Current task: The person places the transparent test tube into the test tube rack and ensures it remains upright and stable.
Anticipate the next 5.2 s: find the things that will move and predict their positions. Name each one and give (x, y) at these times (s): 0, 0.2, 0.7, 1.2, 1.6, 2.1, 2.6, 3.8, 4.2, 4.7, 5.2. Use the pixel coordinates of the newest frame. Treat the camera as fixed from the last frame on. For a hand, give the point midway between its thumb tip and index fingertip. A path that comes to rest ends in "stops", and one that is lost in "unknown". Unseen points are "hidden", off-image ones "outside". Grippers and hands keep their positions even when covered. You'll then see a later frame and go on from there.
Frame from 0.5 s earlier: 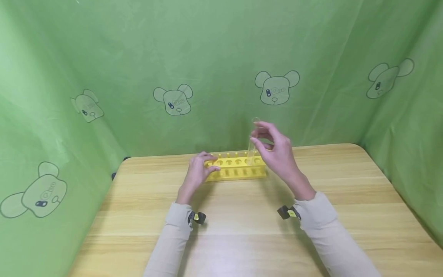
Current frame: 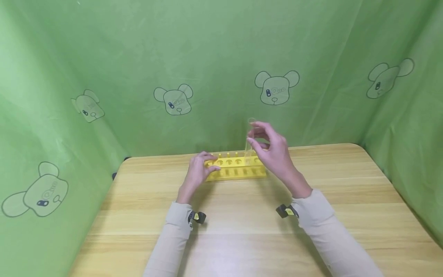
transparent test tube: (249, 142) (248, 142) (245, 142) (242, 141) (241, 141) (240, 142) (239, 144) (239, 150) (238, 152) stops
right hand: (260, 132) (259, 132) (256, 133) (252, 132) (252, 132) (250, 134) (249, 136) (249, 141) (249, 142) (248, 144) (248, 146)

